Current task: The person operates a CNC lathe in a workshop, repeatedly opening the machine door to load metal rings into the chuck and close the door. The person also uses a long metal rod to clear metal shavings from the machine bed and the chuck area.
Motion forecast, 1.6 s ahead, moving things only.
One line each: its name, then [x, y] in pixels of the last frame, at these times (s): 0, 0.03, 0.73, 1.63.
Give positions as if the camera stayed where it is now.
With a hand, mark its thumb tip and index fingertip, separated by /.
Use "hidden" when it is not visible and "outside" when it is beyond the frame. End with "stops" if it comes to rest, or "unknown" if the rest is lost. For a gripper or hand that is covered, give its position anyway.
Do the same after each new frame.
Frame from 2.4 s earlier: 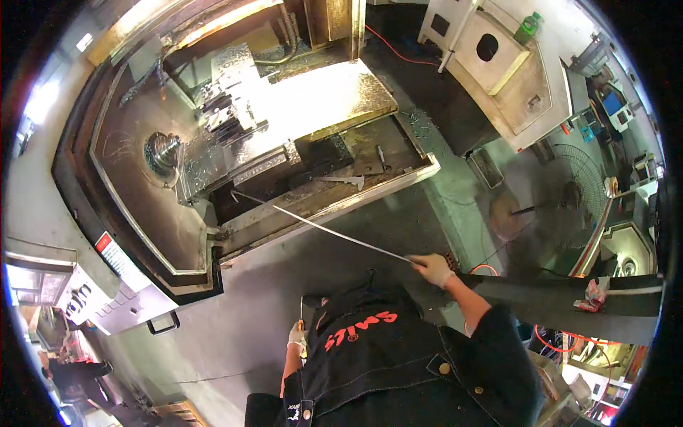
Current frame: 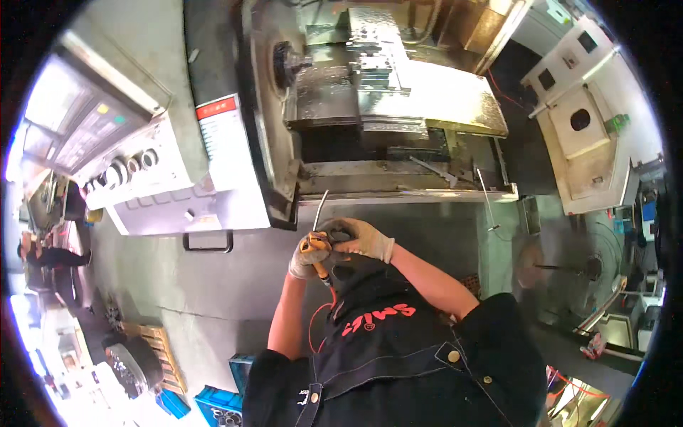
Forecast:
orange air blow gun: [315, 244] [312, 248] [327, 271] [305, 143]
metal ring: [337, 238] [336, 241] [319, 190] [316, 97]
left hand: [323, 253]/[326, 238] [321, 256]/[324, 241] [337, 271]/[327, 265] [315, 143]/[301, 146]
right hand: [336, 251]/[326, 224] [332, 253]/[321, 227] [328, 182]/[318, 183] [313, 92]/[314, 99]

